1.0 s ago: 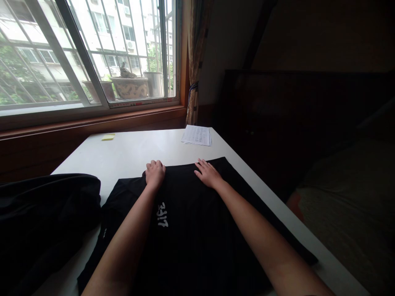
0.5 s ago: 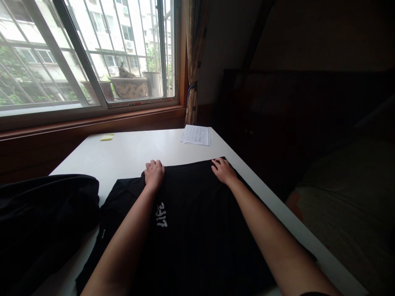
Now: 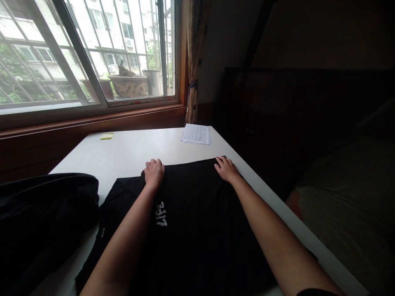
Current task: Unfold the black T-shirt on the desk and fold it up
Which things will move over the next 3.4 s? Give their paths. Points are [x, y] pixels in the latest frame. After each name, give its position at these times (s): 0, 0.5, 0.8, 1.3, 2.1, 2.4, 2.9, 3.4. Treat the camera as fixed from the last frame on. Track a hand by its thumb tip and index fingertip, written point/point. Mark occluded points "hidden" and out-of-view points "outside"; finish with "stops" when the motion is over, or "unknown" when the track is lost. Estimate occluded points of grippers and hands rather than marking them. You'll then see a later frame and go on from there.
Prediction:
left hand: [163, 165]/[161, 166] [163, 165]/[161, 166] [163, 165]/[161, 165] [163, 165]/[161, 165] [163, 165]/[161, 166] [163, 165]/[162, 165] [163, 165]/[162, 165] [166, 166]/[170, 163]
right hand: [216, 164]/[215, 158] [218, 160]/[216, 159] [219, 157]/[218, 159] [218, 157]/[217, 157] [223, 156]/[223, 156] [221, 154]/[223, 155] [197, 163]/[194, 161] [180, 177]/[177, 168]

